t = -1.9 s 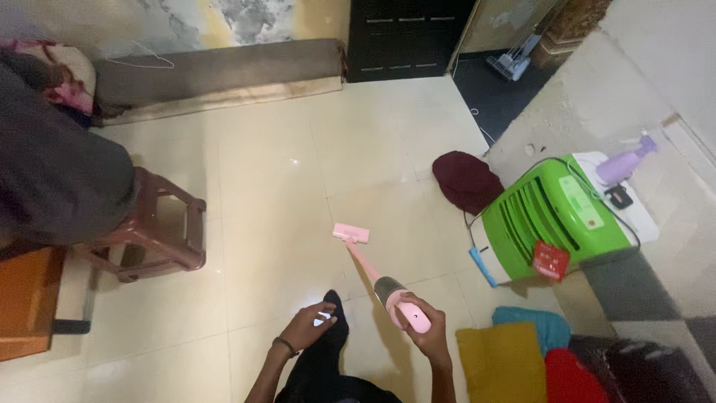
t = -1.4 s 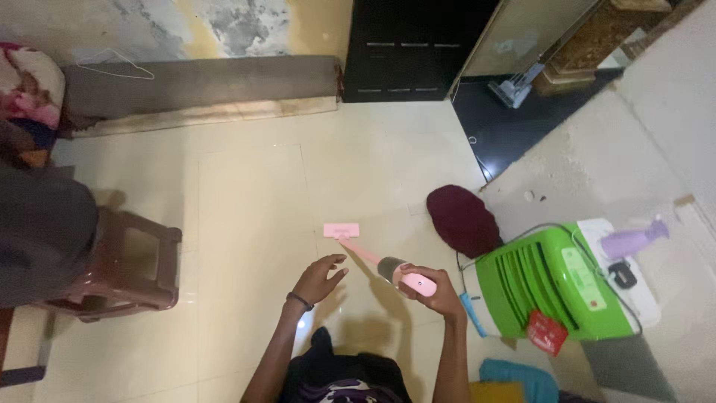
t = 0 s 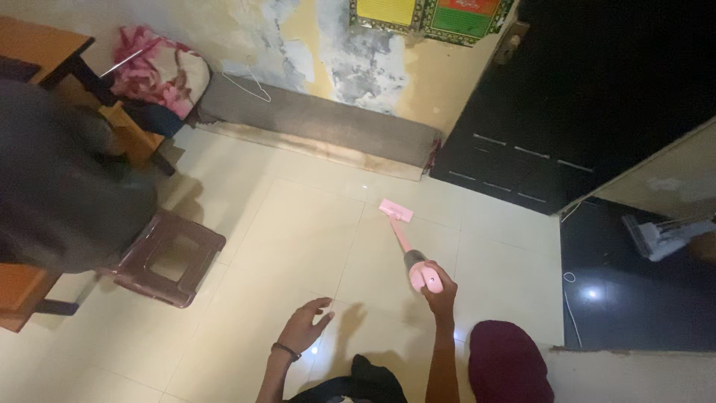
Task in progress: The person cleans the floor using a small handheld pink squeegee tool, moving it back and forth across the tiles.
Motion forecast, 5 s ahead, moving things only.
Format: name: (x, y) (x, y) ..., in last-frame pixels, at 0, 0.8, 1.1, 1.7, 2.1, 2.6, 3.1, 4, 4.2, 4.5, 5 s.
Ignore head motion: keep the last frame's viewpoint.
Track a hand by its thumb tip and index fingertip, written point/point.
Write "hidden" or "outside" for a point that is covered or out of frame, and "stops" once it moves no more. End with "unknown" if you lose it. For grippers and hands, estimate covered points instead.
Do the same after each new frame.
pink handheld stick vacuum: (409, 253) (345, 354) (323, 399) outside outside outside outside outside outside (291, 395) (336, 309)
left hand: (332, 315)/(329, 302) outside/(247, 393) outside/(242, 389) outside outside outside outside outside outside outside (338, 351)/(349, 336)
right hand: (424, 284)/(428, 264) (346, 398)/(349, 377) outside outside outside outside outside outside outside outside (302, 364)/(316, 340)

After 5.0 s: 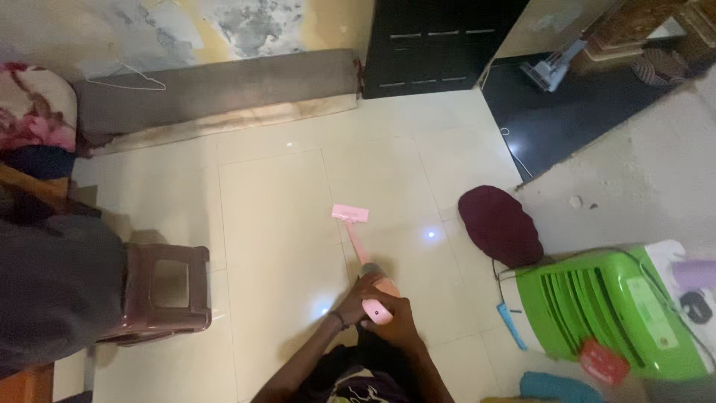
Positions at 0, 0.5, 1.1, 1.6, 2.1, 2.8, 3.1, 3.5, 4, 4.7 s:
pink handheld stick vacuum: (366, 263) (370, 224) (364, 152) (384, 108) (395, 82) (400, 40) (368, 62) (329, 92) (328, 84) (356, 81)
left hand: (381, 298)/(385, 280) (380, 261)/(384, 245) (369, 188)/(377, 179) (378, 150)/(391, 143) (385, 114)/(392, 115) (383, 78)/(394, 77) (338, 91)/(347, 97) (294, 106)/(299, 116) (300, 91)/(306, 104) (332, 96)/(336, 105)
right hand: (365, 324)/(365, 297) (357, 263)/(360, 242) (336, 178)/(350, 164) (360, 112)/(376, 105) (355, 74)/(378, 69) (363, 23)/(382, 15) (328, 39)/(348, 39) (290, 57)/(301, 69) (291, 48)/(309, 58) (326, 44)/(340, 58)

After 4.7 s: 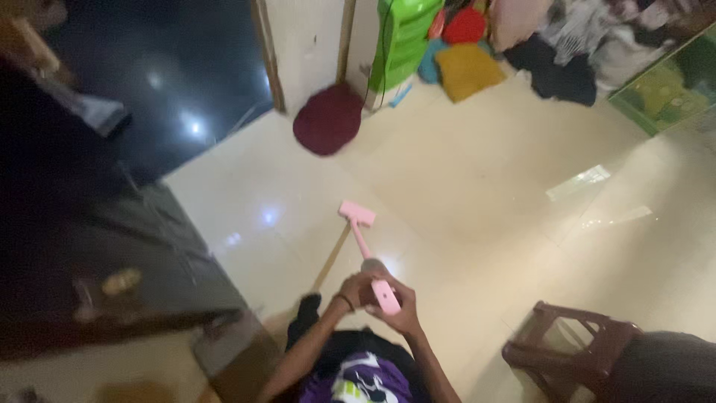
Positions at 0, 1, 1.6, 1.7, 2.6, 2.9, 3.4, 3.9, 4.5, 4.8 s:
pink handheld stick vacuum: (368, 257) (345, 233) (362, 266) (362, 273) (373, 281) (366, 299) (351, 267) (360, 289) (377, 264) (374, 276)
left hand: (381, 286)/(385, 277) (368, 264)/(368, 258) (372, 283)/(372, 271) (370, 292)/(366, 280) (333, 306)/(330, 295) (317, 304)/(315, 294) (319, 307)/(317, 297) (311, 328)/(308, 319) (354, 308)/(350, 297) (332, 322)/(327, 312)
right hand: (368, 309)/(375, 278) (353, 264)/(377, 233) (378, 293)/(395, 266) (382, 307)/(395, 277) (406, 310)/(422, 282) (409, 332)/(420, 297) (361, 309)/(374, 280) (381, 326)/(394, 289) (405, 299)/(406, 273) (383, 314)/(386, 289)

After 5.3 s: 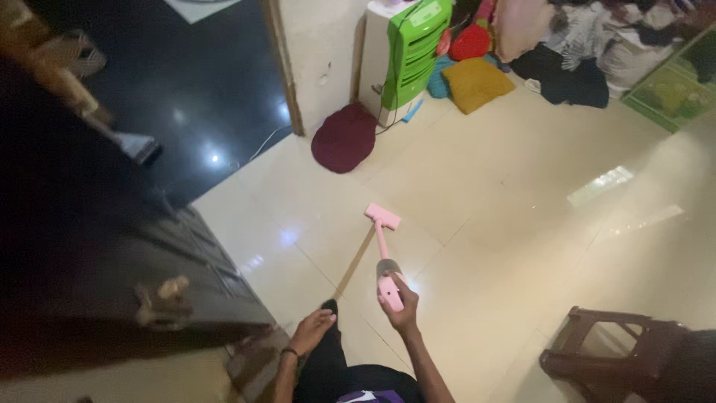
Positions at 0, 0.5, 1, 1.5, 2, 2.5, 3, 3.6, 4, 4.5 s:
pink handheld stick vacuum: (385, 259) (376, 228) (381, 187) (426, 148) (449, 137) (475, 73) (540, 57) (636, 55) (648, 63) (605, 78)
left hand: (336, 314)/(332, 308) (321, 249)/(321, 244) (314, 229)/(317, 227) (358, 155)/(360, 153) (389, 127)/(391, 126) (454, 80)/(459, 80) (465, 77)/(466, 79) (580, 58)/(582, 63) (551, 71)/(548, 76) (579, 79)/(581, 82)
right hand: (382, 297)/(389, 275) (359, 249)/(372, 234) (373, 209)/(386, 197) (402, 159)/(417, 151) (433, 161)/(447, 152) (462, 84)/(476, 80) (522, 66)/(534, 65) (613, 64)/(628, 58) (642, 71)/(653, 70) (611, 90)/(618, 92)

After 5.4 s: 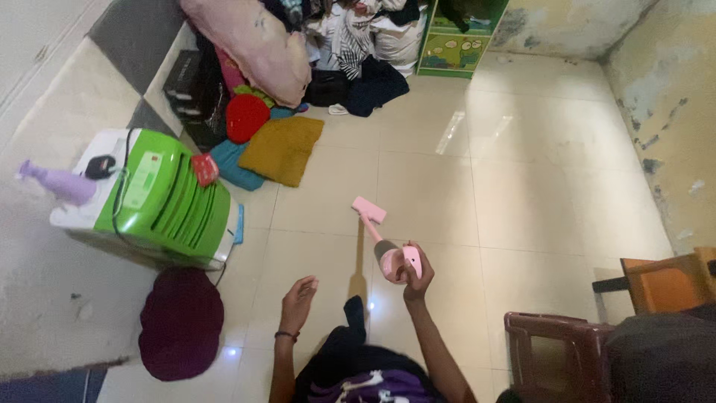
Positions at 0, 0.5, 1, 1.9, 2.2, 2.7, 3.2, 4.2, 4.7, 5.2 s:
pink handheld stick vacuum: (380, 242) (364, 345) outside outside outside (334, 317) (341, 192) (397, 114) (381, 139) (345, 210)
left hand: (314, 290)/(315, 283) (342, 386)/(341, 372) outside outside outside/(333, 400) (310, 325)/(312, 316) (334, 207)/(338, 216) (387, 128)/(390, 129) (335, 169)/(337, 170) (291, 221)/(294, 219)
right hand: (409, 260)/(410, 245) (410, 374)/(408, 345) outside outside outside (345, 364)/(347, 334) (331, 205)/(337, 188) (390, 135)/(394, 120) (381, 158)/(384, 144) (326, 237)/(335, 218)

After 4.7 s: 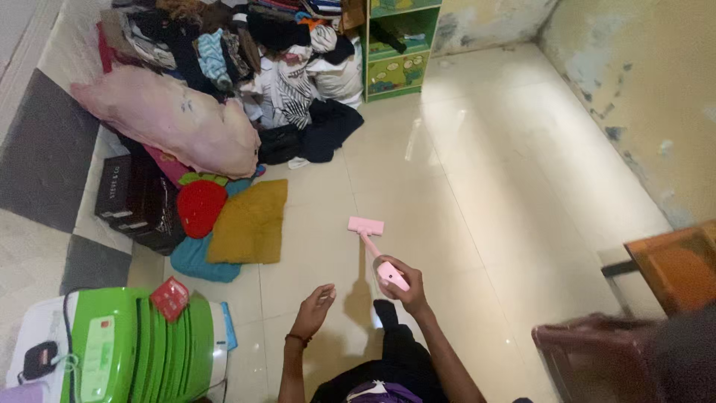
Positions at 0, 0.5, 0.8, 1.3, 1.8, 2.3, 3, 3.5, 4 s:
pink handheld stick vacuum: (377, 255) (367, 377) outside outside outside outside (442, 252) (462, 170) (480, 113)
left hand: (332, 294)/(332, 287) (300, 383)/(302, 371) outside outside outside outside (441, 303)/(437, 264) (454, 202)/(458, 185) (470, 145)/(475, 140)
right hand: (385, 281)/(383, 260) outside/(359, 390) outside outside outside outside (446, 293)/(447, 265) (459, 187)/(466, 174) (485, 116)/(487, 108)

